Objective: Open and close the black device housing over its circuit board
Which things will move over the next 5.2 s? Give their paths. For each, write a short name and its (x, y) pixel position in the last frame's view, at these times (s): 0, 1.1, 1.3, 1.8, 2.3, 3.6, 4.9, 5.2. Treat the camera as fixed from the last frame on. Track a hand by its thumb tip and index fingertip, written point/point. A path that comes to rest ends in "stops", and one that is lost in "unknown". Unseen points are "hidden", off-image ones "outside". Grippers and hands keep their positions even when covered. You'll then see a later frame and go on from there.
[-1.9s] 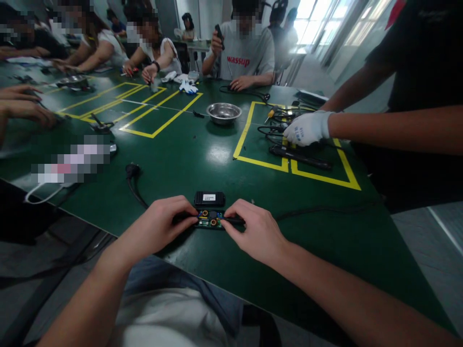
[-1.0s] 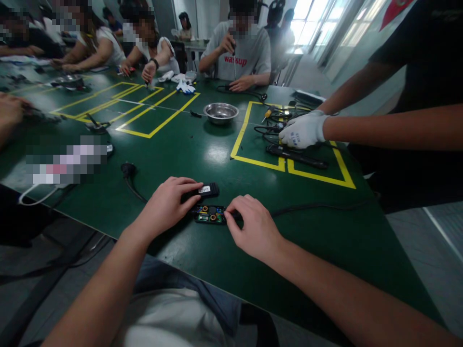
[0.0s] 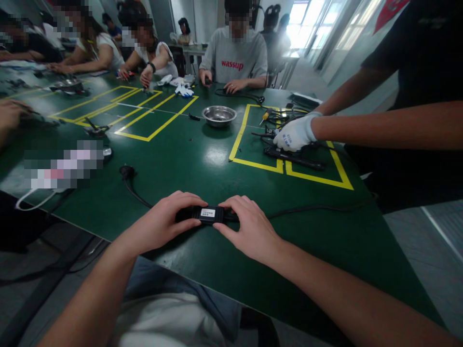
black housing cover with white label: (208, 214) (210, 198) (210, 198) (210, 198) (203, 192) (206, 195) (207, 198) (208, 204)
left hand: (201, 219)/(208, 208) (195, 215)/(194, 217) (194, 215)/(193, 219) (197, 206)/(202, 205) (200, 198)/(203, 189) (199, 201)/(201, 195) (205, 201)/(211, 191) (205, 209)/(212, 200)
right hand: (217, 224)/(218, 212) (223, 217)/(222, 218) (225, 215)/(222, 220) (227, 215)/(225, 220) (226, 222)/(222, 200) (223, 221)/(222, 218) (224, 218)/(223, 223) (221, 220)/(224, 197)

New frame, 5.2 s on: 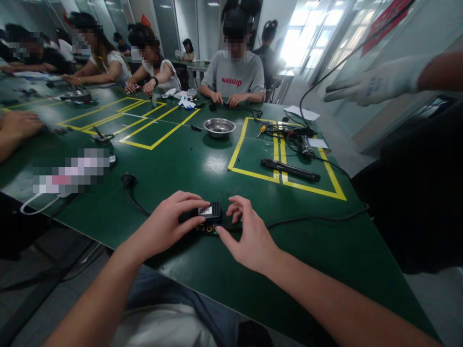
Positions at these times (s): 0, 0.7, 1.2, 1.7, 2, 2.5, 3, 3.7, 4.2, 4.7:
black housing cover with white label: (207, 211) (207, 225) (206, 225) (206, 219) (208, 208) (207, 206) (207, 206) (207, 206) (208, 204) (208, 224)
left hand: (205, 217)/(211, 207) (205, 231)/(212, 223) (206, 232)/(210, 224) (204, 222)/(209, 216) (206, 211)/(207, 207) (189, 228)/(189, 233) (189, 224)/(188, 230) (192, 222)/(195, 225) (201, 211)/(207, 203) (198, 229)/(211, 222)
right hand: (220, 228)/(222, 205) (215, 234)/(215, 222) (215, 233)/(214, 222) (218, 234)/(221, 214) (224, 231)/(223, 229) (222, 230)/(220, 230) (223, 227)/(221, 232) (222, 230)/(222, 233) (220, 229)/(223, 214) (215, 234)/(215, 221)

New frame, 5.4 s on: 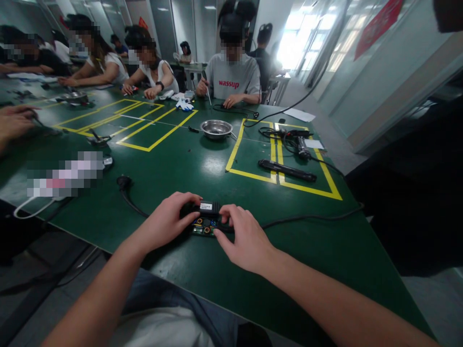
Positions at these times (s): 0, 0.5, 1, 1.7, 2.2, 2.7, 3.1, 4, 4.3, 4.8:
black housing cover with white label: (207, 208) (207, 209) (207, 209) (207, 209) (207, 209) (207, 209) (206, 208) (206, 227) (206, 227) (205, 201)
left hand: (198, 210)/(200, 207) (190, 226)/(191, 229) (190, 224)/(193, 228) (189, 226)/(185, 232) (190, 227)/(188, 234) (197, 217)/(208, 211) (203, 213)/(208, 208) (201, 232)/(210, 223) (200, 231)/(210, 224) (195, 211)/(198, 207)
right hand: (219, 231)/(218, 218) (218, 228)/(219, 228) (224, 224)/(219, 228) (224, 225)/(228, 231) (225, 225)/(223, 231) (223, 225)/(223, 230) (224, 225)/(223, 231) (214, 236)/(215, 224) (213, 235)/(213, 224) (218, 231)/(220, 223)

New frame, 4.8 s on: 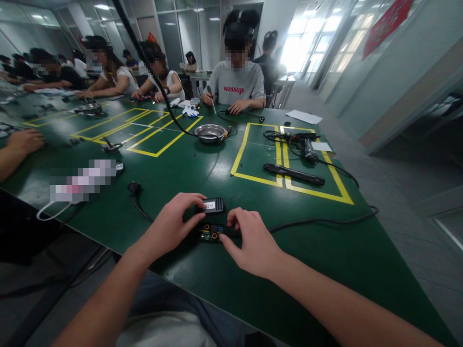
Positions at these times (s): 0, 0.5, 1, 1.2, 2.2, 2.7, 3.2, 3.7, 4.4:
black housing cover with white label: (211, 205) (212, 214) (212, 214) (212, 214) (212, 214) (212, 214) (212, 214) (213, 216) (212, 212)
left hand: (201, 215)/(204, 211) (195, 232)/(196, 235) (197, 229)/(197, 233) (196, 228)/(197, 232) (197, 228)/(199, 233) (198, 228)/(199, 232) (197, 231)/(201, 234) (211, 214)/(218, 206) (214, 219)/(217, 208)
right hand: (224, 236)/(226, 227) (223, 236)/(223, 234) (225, 232)/(224, 232) (229, 231)/(225, 232) (231, 231)/(229, 235) (232, 231)/(229, 235) (232, 231)/(229, 236) (233, 231)/(229, 237) (234, 232)/(226, 218)

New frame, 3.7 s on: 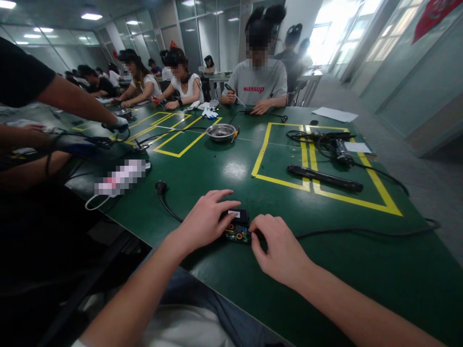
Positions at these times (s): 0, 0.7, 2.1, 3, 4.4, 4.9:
black housing cover with white label: (234, 216) (234, 212) (230, 208) (233, 214) (239, 230) (239, 230)
left hand: (233, 214)/(239, 207) (236, 220)/(239, 209) (229, 217)/(229, 210) (224, 229)/(226, 232) (236, 239)/(243, 229) (236, 239)/(242, 227)
right hand: (255, 233)/(251, 239) (256, 234)/(248, 219) (250, 236)/(248, 226) (251, 232)/(251, 237) (248, 237)/(244, 220) (244, 236)/(240, 225)

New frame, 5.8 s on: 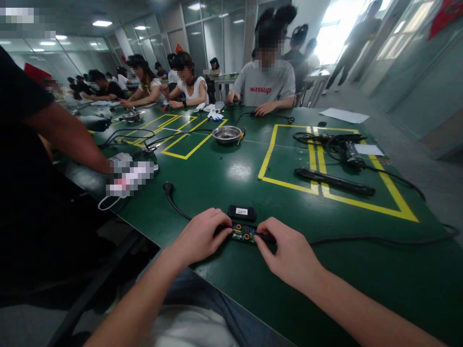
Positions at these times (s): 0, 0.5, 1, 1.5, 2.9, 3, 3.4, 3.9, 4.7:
black housing cover with white label: (242, 212) (242, 212) (242, 212) (242, 212) (243, 229) (243, 232) (243, 231) (242, 231) (243, 224)
left hand: (229, 229)/(229, 231) (228, 227)/(229, 230) (230, 228)/(230, 233) (236, 219)/(242, 218) (239, 234)/(248, 226) (239, 236)/(248, 230) (240, 239)/(248, 230) (239, 239)/(246, 231) (240, 232)/(245, 220)
right hand: (259, 235)/(257, 238) (263, 231)/(259, 237) (262, 233)/(259, 240) (262, 233)/(259, 239) (251, 241)/(249, 215) (251, 241)/(248, 218) (250, 239)/(248, 228) (250, 240)/(247, 229) (251, 236)/(257, 223)

